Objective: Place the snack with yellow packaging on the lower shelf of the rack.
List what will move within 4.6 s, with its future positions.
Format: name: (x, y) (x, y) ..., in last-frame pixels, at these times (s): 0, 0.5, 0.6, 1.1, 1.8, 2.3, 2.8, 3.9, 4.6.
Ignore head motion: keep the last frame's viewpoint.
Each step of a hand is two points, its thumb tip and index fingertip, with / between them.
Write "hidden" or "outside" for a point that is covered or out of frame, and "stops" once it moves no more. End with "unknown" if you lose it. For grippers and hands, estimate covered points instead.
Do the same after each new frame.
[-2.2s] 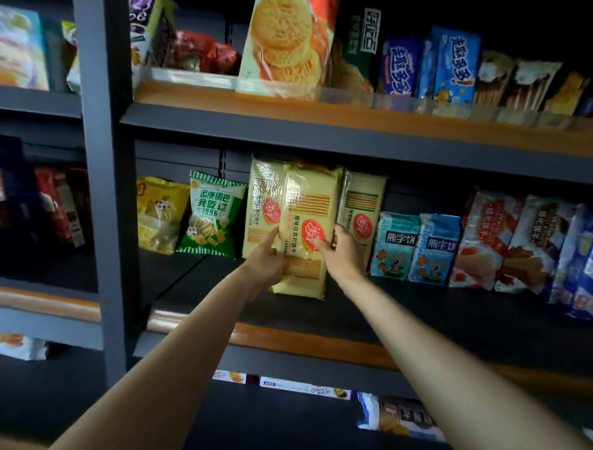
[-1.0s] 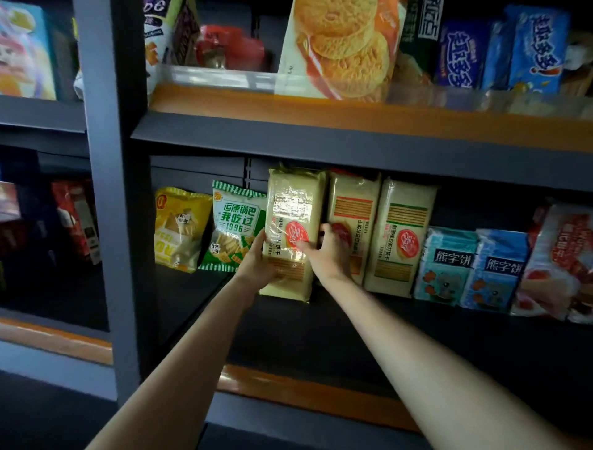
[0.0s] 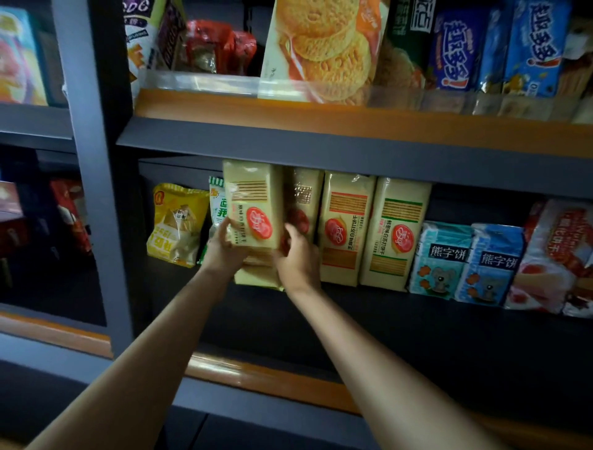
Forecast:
pale yellow cracker pack with yellow trim: (255, 223) (288, 231) stops
pale yellow cracker pack with green trim: hidden hidden hidden outside outside outside outside (453, 284) (395, 247)
left hand: (248, 253)/(239, 221) (260, 259)/(258, 222) (262, 260)/(251, 219) outside outside outside outside (403, 327)/(390, 274) (389, 284)/(386, 235)
right hand: (275, 246)/(284, 219) (301, 258)/(311, 239) (300, 258)/(317, 242) (117, 423)/(101, 396) outside outside outside (476, 318)/(500, 275) (409, 266)/(428, 233)

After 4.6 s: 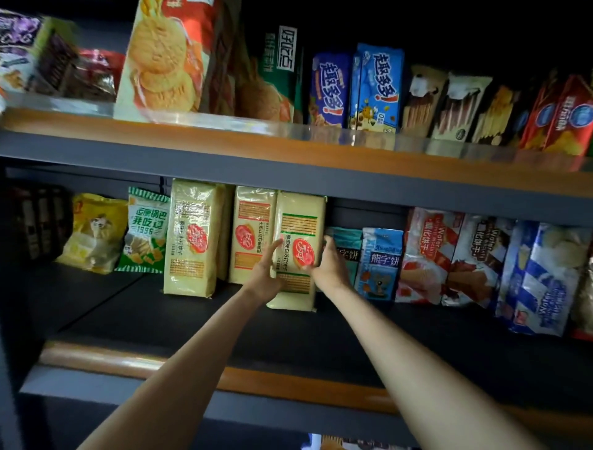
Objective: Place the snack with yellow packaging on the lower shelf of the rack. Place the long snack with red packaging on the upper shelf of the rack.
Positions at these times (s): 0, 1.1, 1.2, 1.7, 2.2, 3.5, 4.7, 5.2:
left hand: (282, 282)/(282, 239) outside outside outside outside (454, 67)/(463, 53) outside (566, 115)/(571, 80)
right hand: (302, 266)/(321, 237) outside outside outside outside unknown

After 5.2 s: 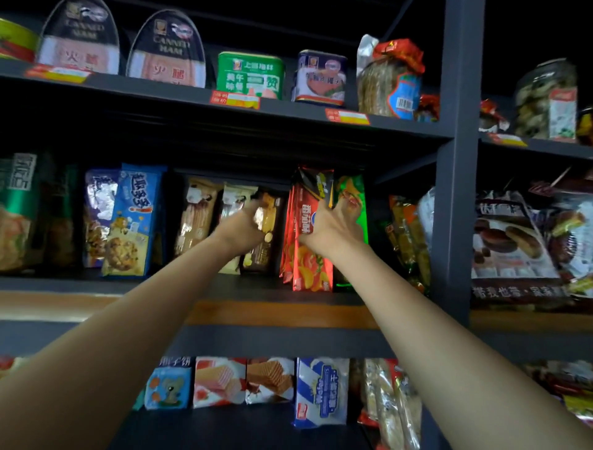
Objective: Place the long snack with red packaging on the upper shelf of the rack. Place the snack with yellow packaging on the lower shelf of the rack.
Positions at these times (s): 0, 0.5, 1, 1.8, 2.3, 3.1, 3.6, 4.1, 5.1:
long red chip pack: (313, 232) hidden hidden hidden hidden (272, 236) stops
left hand: (255, 231)/(265, 201) outside unknown
right hand: (298, 236)/(323, 201) outside unknown

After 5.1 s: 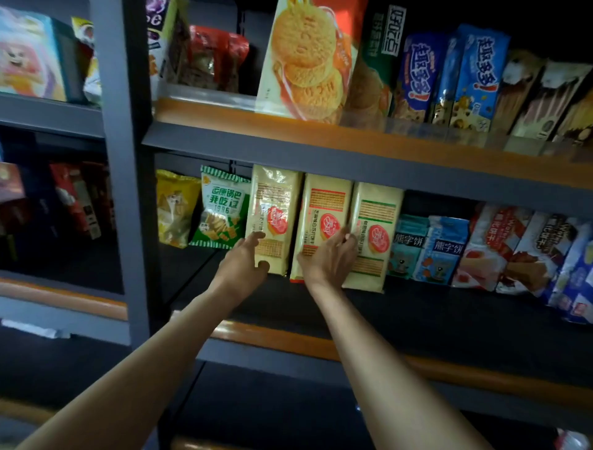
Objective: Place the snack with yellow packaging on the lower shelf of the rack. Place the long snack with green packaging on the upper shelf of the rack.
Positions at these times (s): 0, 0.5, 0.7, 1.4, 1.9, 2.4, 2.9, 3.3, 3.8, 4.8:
pale yellow cracker pack with red trim: (322, 228) (318, 246) (318, 246) (318, 246) (318, 246) (318, 246) (318, 246) (318, 246) hidden hidden
left hand: (263, 261)/(263, 230) outside outside outside outside (122, 108)/(44, 96) outside (402, 21)/outside outside outside
right hand: (299, 250)/(348, 224) outside/(54, 428) outside outside outside (99, 242)/(240, 40) outside (502, 79)/outside outside outside

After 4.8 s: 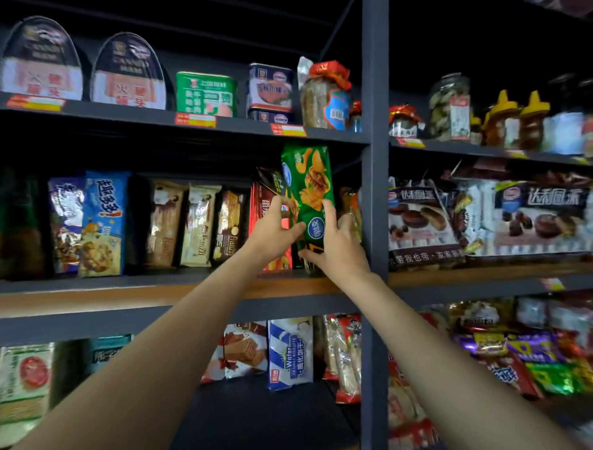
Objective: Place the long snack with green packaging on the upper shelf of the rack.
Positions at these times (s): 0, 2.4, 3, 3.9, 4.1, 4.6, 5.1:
long green chip pack: (310, 199) hidden hidden hidden hidden hidden (61, 214)

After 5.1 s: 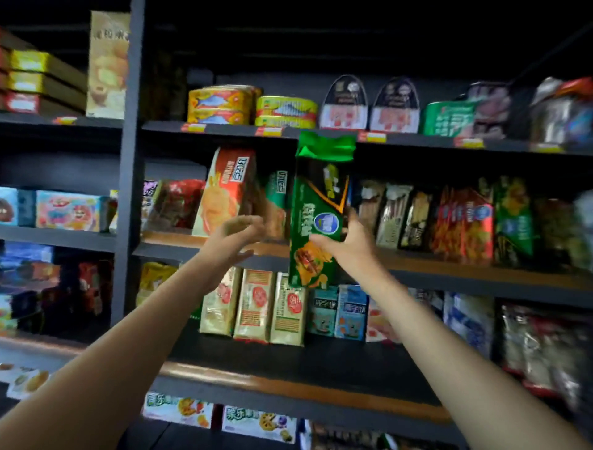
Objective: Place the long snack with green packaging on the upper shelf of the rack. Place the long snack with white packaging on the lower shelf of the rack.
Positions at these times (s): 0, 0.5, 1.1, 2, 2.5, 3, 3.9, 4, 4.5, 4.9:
long green chip pack: (320, 212) (430, 145) (542, 206) (529, 224) hidden hidden hidden hidden hidden hidden
left hand: (264, 227)/(267, 222) (320, 213)/(328, 214) (502, 227)/(501, 213) (510, 232)/(500, 202) (261, 301)/(255, 285) outside unknown
right hand: (308, 234)/(326, 219) (406, 172)/(430, 145) (538, 222)/(551, 202) (551, 236)/(538, 203) (331, 269)/(317, 242) outside outside outside outside outside

